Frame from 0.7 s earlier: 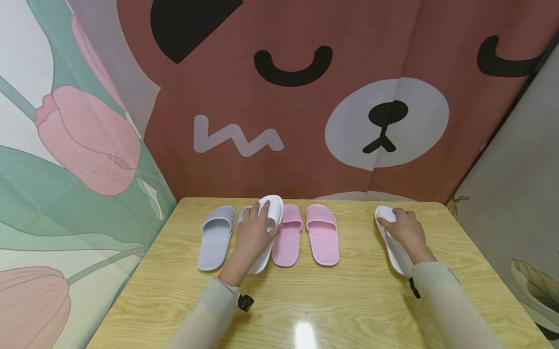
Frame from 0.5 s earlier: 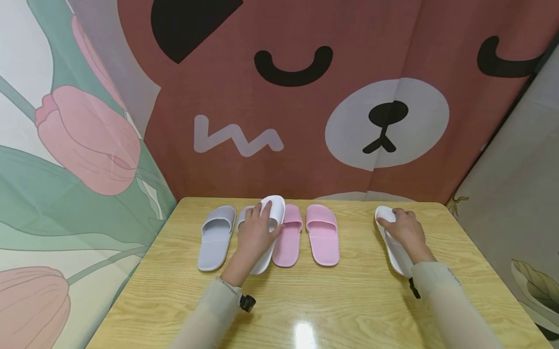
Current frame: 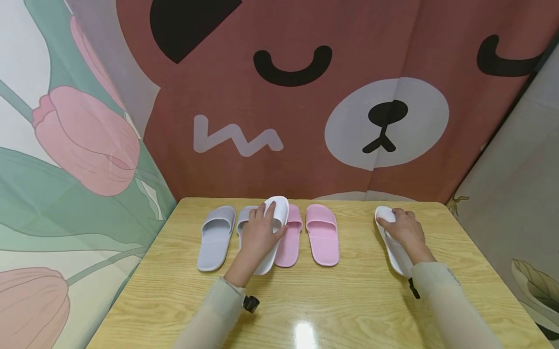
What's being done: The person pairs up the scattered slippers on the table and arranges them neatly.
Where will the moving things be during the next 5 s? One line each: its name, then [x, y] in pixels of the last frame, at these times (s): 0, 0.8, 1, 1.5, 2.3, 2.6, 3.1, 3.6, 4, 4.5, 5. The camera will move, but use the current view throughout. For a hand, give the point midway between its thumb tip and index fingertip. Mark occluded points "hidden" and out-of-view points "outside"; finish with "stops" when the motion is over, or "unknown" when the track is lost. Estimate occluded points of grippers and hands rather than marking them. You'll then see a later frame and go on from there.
white slipper: [271, 235] [284, 235] [288, 235] [296, 236] [309, 236] [315, 237] [322, 237] [328, 237] [333, 238] [338, 238] [346, 239]
left hand: [282, 215] [296, 215] [299, 215] [308, 216] [322, 217] [328, 216] [336, 217] [341, 217] [347, 217] [353, 219] [360, 220]

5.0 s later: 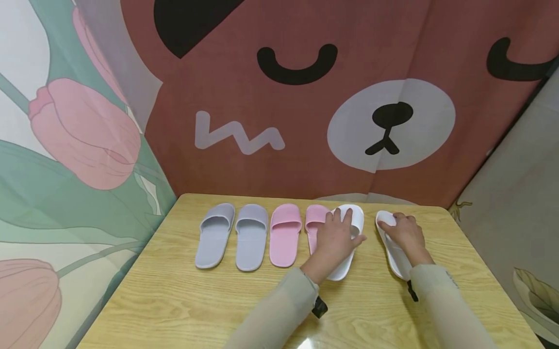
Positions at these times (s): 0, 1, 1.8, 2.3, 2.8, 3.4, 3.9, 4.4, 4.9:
white slipper: [345, 241] [353, 241] [356, 242] [358, 243] stops
left hand: [361, 223] [369, 222] [371, 223] [371, 224] [372, 225] stops

